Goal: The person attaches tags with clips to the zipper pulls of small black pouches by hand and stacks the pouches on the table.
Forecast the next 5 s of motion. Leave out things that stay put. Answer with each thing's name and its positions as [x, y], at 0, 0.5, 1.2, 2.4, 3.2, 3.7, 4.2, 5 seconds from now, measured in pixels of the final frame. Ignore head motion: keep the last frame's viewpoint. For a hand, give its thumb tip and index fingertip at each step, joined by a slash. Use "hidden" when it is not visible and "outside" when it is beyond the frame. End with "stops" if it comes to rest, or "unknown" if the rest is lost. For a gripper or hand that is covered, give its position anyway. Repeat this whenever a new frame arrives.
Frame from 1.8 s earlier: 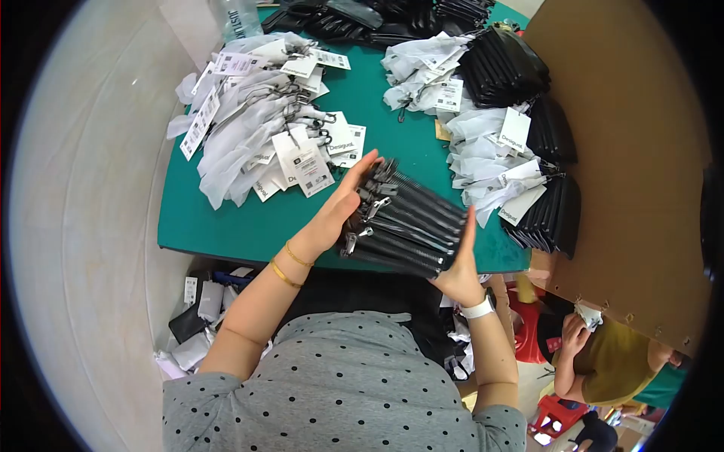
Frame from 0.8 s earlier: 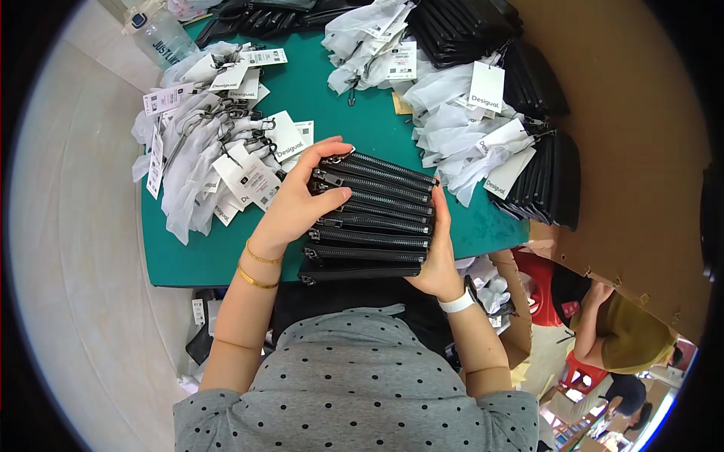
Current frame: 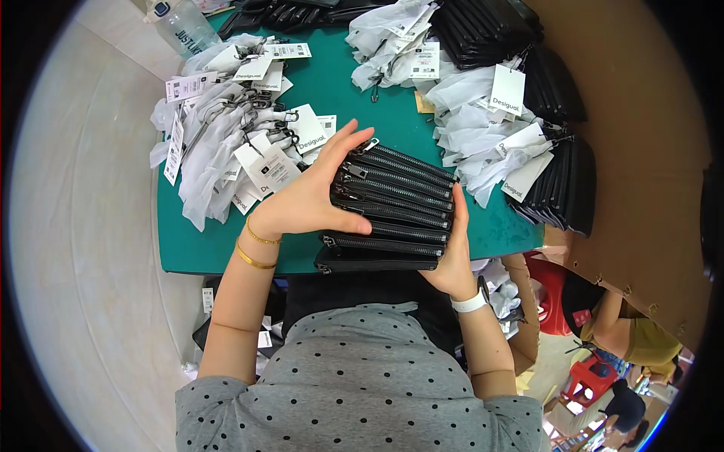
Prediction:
stack of black zipper pouches: [394, 210] [396, 196] [390, 189] [402, 191] [374, 213] [359, 228] [374, 229] [373, 228]
left hand: [370, 234]/[373, 135] [371, 220]/[387, 134] outside [394, 282]/[434, 244] [341, 224]/[352, 188] [321, 239]/[323, 182] [331, 244]/[311, 179] [317, 238]/[297, 183]
right hand: [402, 250]/[461, 183] [403, 244]/[449, 178] [405, 239]/[448, 175] [403, 260]/[448, 196] [406, 282]/[422, 230] [382, 262]/[406, 218] [445, 235]/[422, 211] [435, 236]/[419, 215]

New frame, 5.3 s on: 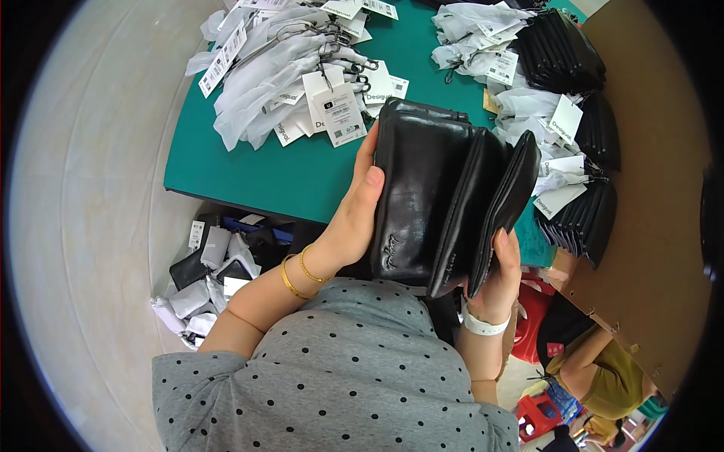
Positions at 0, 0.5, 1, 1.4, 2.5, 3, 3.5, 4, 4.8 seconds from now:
left hand: [381, 168]/[374, 126] [377, 160]/[373, 118] [403, 177]/[390, 127] [392, 161]/[380, 120] [391, 160]/[382, 122] [377, 155]/[387, 129] [417, 181]/[393, 126] [407, 185]/[390, 132] [386, 156]/[392, 133]
right hand: [504, 231]/[485, 204] [494, 227]/[487, 200] [474, 241]/[467, 208] [504, 235]/[488, 205] [510, 234]/[489, 210] [509, 248]/[486, 223] [494, 238]/[471, 210] [454, 254]/[465, 220] [514, 249]/[489, 233]

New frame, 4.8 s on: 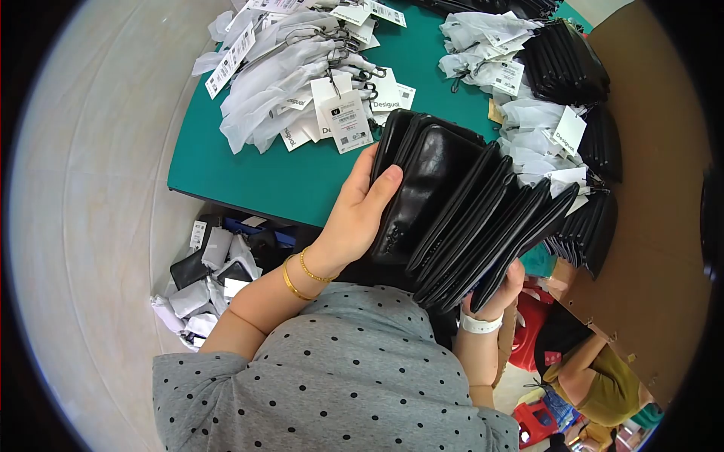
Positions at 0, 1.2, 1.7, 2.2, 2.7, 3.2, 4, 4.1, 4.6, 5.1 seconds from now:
stack of black zipper pouches: [464, 209] [467, 214] [461, 212] [468, 220] [470, 223] [490, 195] [474, 187] [466, 185] [455, 223] [423, 220]
left hand: [393, 166]/[400, 142] [401, 178]/[398, 145] [400, 173]/[388, 135] [403, 174]/[403, 144] [386, 155]/[431, 157] [466, 227]/[454, 141] [449, 134]/[462, 129] [436, 117]/[463, 135] [446, 210]/[479, 159] [388, 201]/[424, 208]
right hand: [516, 260]/[491, 243] [508, 274]/[492, 237] [509, 275]/[495, 236] [508, 272]/[494, 243] [510, 268]/[491, 231] [473, 249]/[479, 228] [450, 231]/[477, 188] [447, 232]/[477, 184] [472, 269]/[470, 199] [483, 213]/[476, 204]

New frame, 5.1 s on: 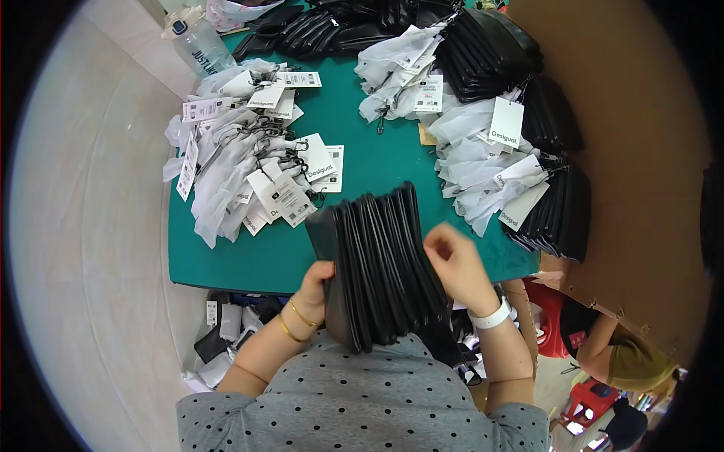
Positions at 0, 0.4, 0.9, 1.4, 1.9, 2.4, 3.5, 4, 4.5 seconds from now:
stack of black zipper pouches: [377, 266] [399, 233] [421, 234] [419, 231] [400, 251] stops
black zipper pouch: hidden hidden hidden hidden [409, 252] [402, 248] [417, 286] [445, 337] [370, 355]
white-wrapped clip strap with tag: hidden hidden hidden hidden hidden hidden [209, 158] [173, 126] [257, 233]
left hand: [327, 264]/[363, 260] [390, 215]/[391, 207] [391, 216]/[386, 189] [375, 235]/[365, 192] [330, 240]/[322, 217] [226, 147]/[226, 137] [212, 156]/[219, 146] [151, 112]/[154, 90] [259, 223]/[273, 209]
right hand: [421, 247]/[416, 239] [434, 242]/[439, 216] [460, 243]/[439, 214] [452, 242]/[460, 200] [392, 179]/[400, 172] [388, 177]/[392, 176] [391, 186]/[397, 186] [436, 191]/[424, 186] [308, 274]/[305, 266]

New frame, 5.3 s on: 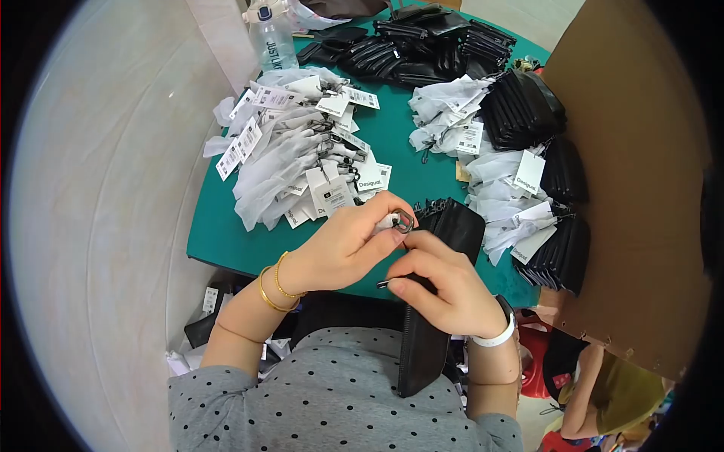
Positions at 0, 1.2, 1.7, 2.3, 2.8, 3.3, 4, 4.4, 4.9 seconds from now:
black zipper pouch: [423, 337] [385, 302] [365, 271] [382, 202] [430, 160] [409, 165] [422, 158] [420, 153] [420, 147]
white-wrapped clip strap with tag: [387, 224] [349, 250] [312, 250] [346, 165] [402, 180] [392, 186] [401, 192] [399, 177] [395, 149]
left hand: [392, 239]/[403, 221] [359, 260]/[366, 249] [331, 237]/[331, 246] [364, 168]/[362, 168] [411, 122]/[410, 128] [401, 141]/[390, 133] [415, 138]/[388, 118] [413, 154]/[408, 123] [309, 163]/[308, 153]
right hand: [397, 285]/[399, 278] [388, 243]/[394, 239] [348, 223]/[354, 221] [378, 145]/[379, 137] [410, 110]/[409, 111] [425, 124]/[425, 131] [453, 158]/[446, 155] [436, 212]/[446, 197] [436, 200]/[442, 198]

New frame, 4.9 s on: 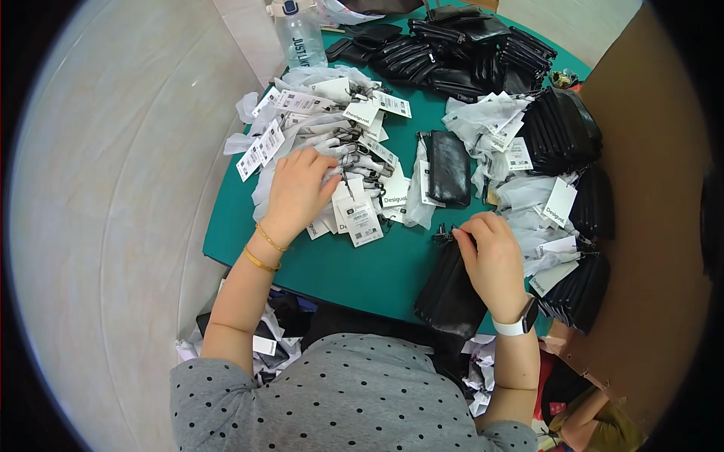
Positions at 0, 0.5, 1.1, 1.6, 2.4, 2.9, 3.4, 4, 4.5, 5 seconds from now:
black zipper pouch: [464, 292] [469, 290] [464, 343] [540, 335] [544, 338] [511, 352] [502, 337] [470, 263] [465, 246] [464, 174]
white-wrapped clip strap with tag: [345, 203] [342, 200] [406, 241] [553, 204] [541, 197] [517, 217] [488, 238] [477, 198] [461, 189] [410, 195]
left hand: [333, 177]/[332, 167] [327, 181]/[325, 175] [387, 180]/[404, 155] [531, 150]/[542, 133] [527, 197]/[525, 183] [567, 220]/[548, 211] [495, 189]/[501, 164] [475, 210]/[495, 186] [462, 201]/[476, 176] [435, 131]/[435, 130]
right hand: [463, 234]/[470, 232] [496, 224]/[499, 227] [497, 239]/[487, 240] [569, 259]/[557, 258] [568, 275]/[541, 260] [519, 282]/[496, 265] [517, 263]/[523, 256] [495, 216]/[512, 217] [484, 191]/[499, 190] [441, 125]/[446, 123]

